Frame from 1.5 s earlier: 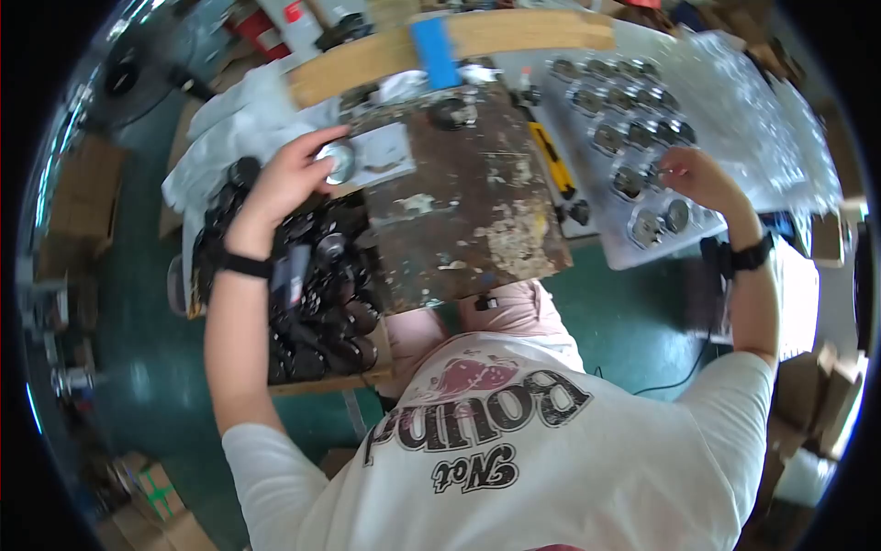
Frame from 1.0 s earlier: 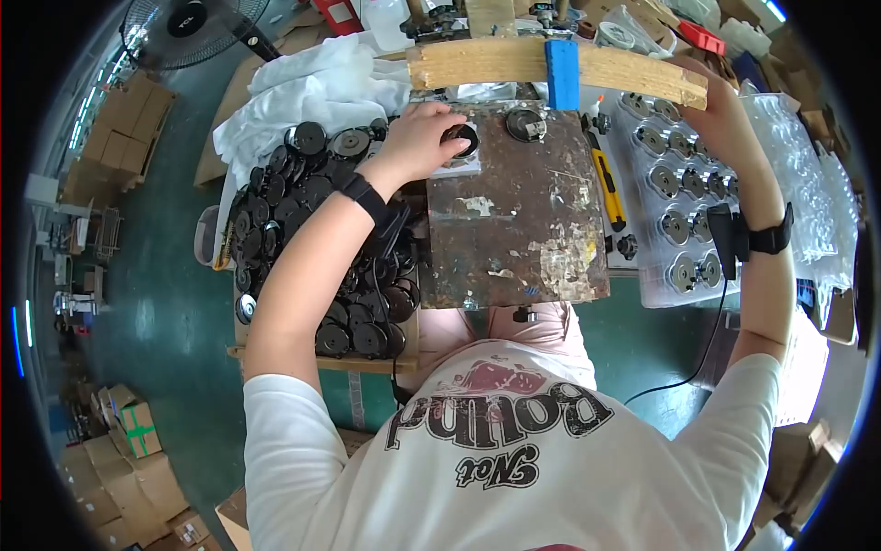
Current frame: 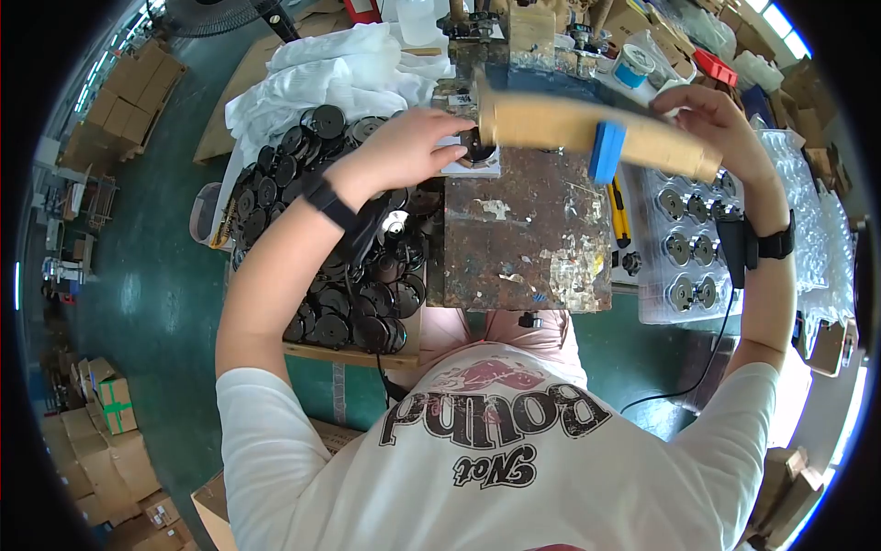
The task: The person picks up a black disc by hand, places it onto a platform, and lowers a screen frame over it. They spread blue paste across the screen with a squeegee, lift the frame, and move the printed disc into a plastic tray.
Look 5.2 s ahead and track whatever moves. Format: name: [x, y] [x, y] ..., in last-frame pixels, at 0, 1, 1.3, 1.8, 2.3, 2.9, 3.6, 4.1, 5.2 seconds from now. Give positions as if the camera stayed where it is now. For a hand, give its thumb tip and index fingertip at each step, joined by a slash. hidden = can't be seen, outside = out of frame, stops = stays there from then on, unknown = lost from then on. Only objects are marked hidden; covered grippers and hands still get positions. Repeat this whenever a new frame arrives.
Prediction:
wooden screen printing frame: [585, 121] [539, 172] [560, 145] [600, 85] [600, 85] [600, 85] [600, 85] [600, 85] [561, 152]
wooden squeegee: [531, 30] [516, 121] [532, 30] stops
black disc: [476, 145] hidden hidden [476, 143] [520, 130] [737, 271] hidden hidden hidden
black disc: hidden hidden hidden [396, 153] [394, 161] [391, 164] [374, 164] [438, 136] hidden
left hand: [465, 156]/[476, 120] [477, 217]/[466, 165] [482, 176]/[486, 119] [406, 140]/[418, 102] [384, 175]/[393, 147] [376, 183]/[395, 148] [372, 184]/[380, 154] [449, 140]/[452, 122] [473, 167]/[467, 123]
right hand: [674, 118]/[656, 95] [535, 135]/[526, 114] [616, 61]/[610, 43] [489, 148]/[496, 121] [514, 140]/[512, 120] [732, 272]/[734, 260] [700, 215]/[698, 200] [690, 190]/[689, 175] [632, 119]/[611, 95]

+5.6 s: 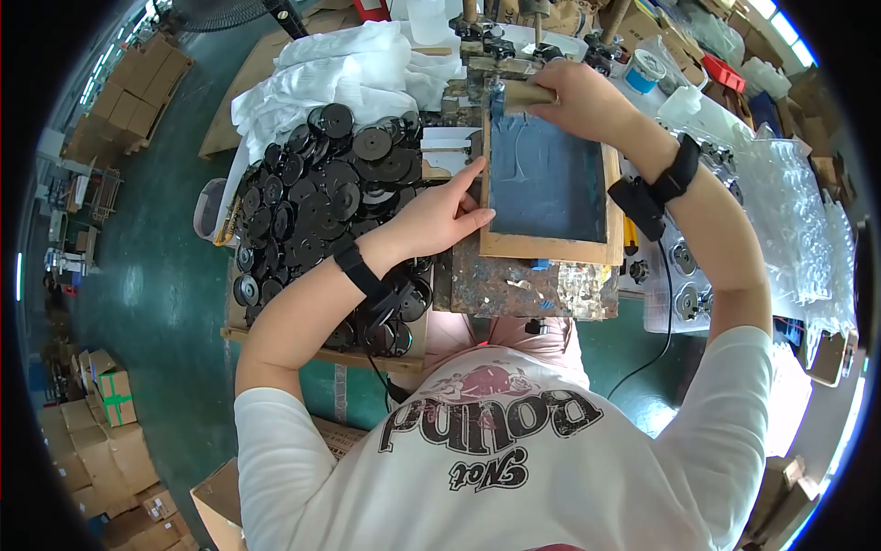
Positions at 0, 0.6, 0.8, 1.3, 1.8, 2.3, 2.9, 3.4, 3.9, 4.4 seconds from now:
wooden screen printing frame: [551, 176] [557, 173] [581, 149] [623, 96] stops
wooden squeegee: [526, 99] [550, 81] [552, 30] stops
black disc: hidden hidden hidden [488, 147] [486, 146] [501, 135] [542, 253] [551, 280] [559, 276] [763, 288]
left hand: [490, 218]/[481, 162] [491, 212]/[481, 160] [494, 175]/[498, 126] [438, 133]/[452, 99] [439, 171]/[451, 136] [452, 187]/[460, 153] [514, 241]/[515, 234] [535, 284]/[523, 280] [530, 272]/[529, 258] [464, 188]/[477, 187]
right hand: [542, 107]/[532, 86] [566, 88]/[559, 64] [634, 81]/[631, 62] [489, 158]/[493, 130] [485, 149]/[490, 130] [500, 151]/[503, 137] [563, 224]/[558, 220] [576, 247]/[573, 240] [578, 249]/[572, 239] [773, 280]/[769, 275]

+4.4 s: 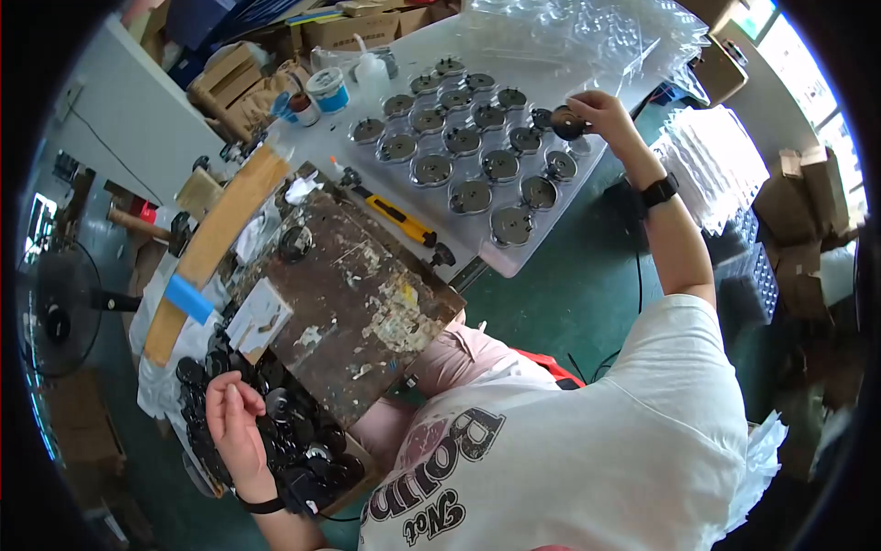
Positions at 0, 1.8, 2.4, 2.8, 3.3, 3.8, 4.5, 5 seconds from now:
black disc: [569, 123] hidden hidden [582, 145] [582, 145] [582, 145] hidden hidden
clear plastic tray: [578, 48] [482, 152] [463, 134] [553, 61] [708, 71] [740, 49] [472, 166] [484, 178]
white wrapping sheet: hidden [395, 121] [385, 113] outside [665, 10] hidden hidden outside
left hand: [229, 392]/[237, 379] [217, 432]/[221, 420] [221, 439]/[225, 426] [309, 369]/[314, 344] [610, 24]/[566, 19] unknown
right hand: [568, 105]/[564, 105] [511, 234]/[505, 225] [506, 201]/[497, 191] [656, 166]/[657, 145] [732, 296]/[740, 271] [728, 274]/[741, 260] [525, 277]/[519, 263] [509, 144]/[489, 120]

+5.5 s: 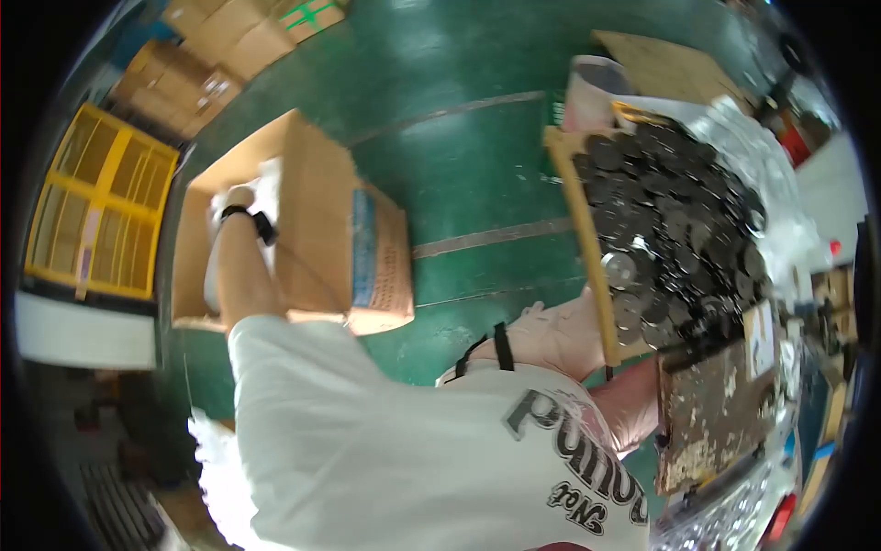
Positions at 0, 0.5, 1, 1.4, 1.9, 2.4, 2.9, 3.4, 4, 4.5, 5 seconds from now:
wooden screen printing frame: [819, 434] [819, 434] [819, 434] [819, 434] [819, 434] [813, 435] [782, 419] [818, 434] stops
black disc: hidden hidden hidden [757, 266] [779, 333] [766, 359] [780, 366] [798, 375] [784, 368] [774, 359] [765, 355]
clear plastic tray: [708, 529] [723, 527] [722, 523] [723, 517] [737, 518] stops

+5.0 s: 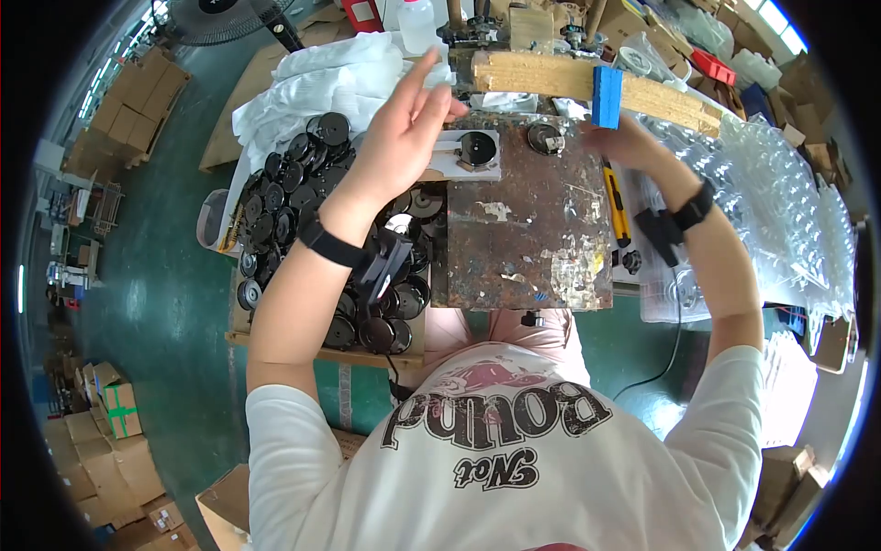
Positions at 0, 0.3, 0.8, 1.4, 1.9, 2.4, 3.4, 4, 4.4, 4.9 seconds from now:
wooden screen printing frame: [595, 83] [554, 147] [535, 171] [540, 168] [590, 108] [596, 88] stops
wooden squeegee: [530, 28] [530, 28] [505, 94] [514, 88] [519, 33] stops
black disc: [476, 149] [476, 149] [476, 149] [476, 149] [476, 149] [476, 149] [476, 149] [544, 134] [662, 132] hidden
black disc: hidden hidden hidden hidden hidden hidden hidden [399, 163] [394, 150] [478, 139]
left hand: [461, 117]/[450, 80] [473, 175]/[473, 137] [477, 225]/[468, 182] [477, 222]/[470, 180] [466, 121]/[473, 81] [521, 196]/[524, 152] [362, 148]/[358, 140] [389, 172]/[397, 148] [394, 140]/[394, 138] [484, 133]/[484, 120]
right hand: [580, 134]/[577, 120] [589, 66]/[577, 42] [525, 108]/[520, 90] [531, 99]/[524, 80] [722, 72]/[713, 75] unknown

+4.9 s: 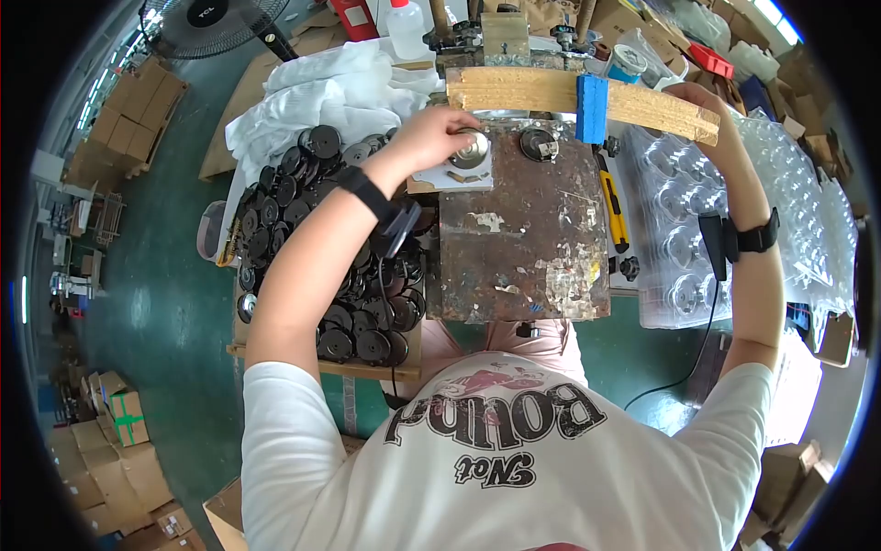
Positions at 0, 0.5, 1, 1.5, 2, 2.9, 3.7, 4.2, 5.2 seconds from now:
wooden screen printing frame: [581, 94] [580, 97] [530, 178] [528, 181] [582, 96] [555, 98] [578, 97] [582, 95] [526, 179]
wooden squeegee: [505, 37] [505, 37] [505, 86] [501, 154] [509, 38] [509, 38] [509, 38] [509, 38] [506, 173]
black disc: [468, 149] [469, 158] [465, 159] [459, 160] [450, 161] [608, 138] hidden hidden hidden
black disc: hidden hidden hidden hidden hidden [396, 176] [455, 153] [470, 158] hidden
left hand: [473, 142]/[474, 128] [457, 162]/[470, 139] [470, 216]/[461, 168] [471, 220]/[462, 171] [443, 141]/[454, 95] [399, 191]/[400, 162] [455, 155]/[462, 132] [460, 162]/[474, 140] [473, 224]/[461, 171]
right hand: [670, 108]/[667, 94] [670, 90]/[652, 81] [525, 90]/[519, 68] [520, 161]/[509, 140] [626, 126]/[624, 114] [584, 148]/[589, 145] [676, 102]/[674, 95] [667, 71]/[646, 65] [522, 176]/[511, 154]

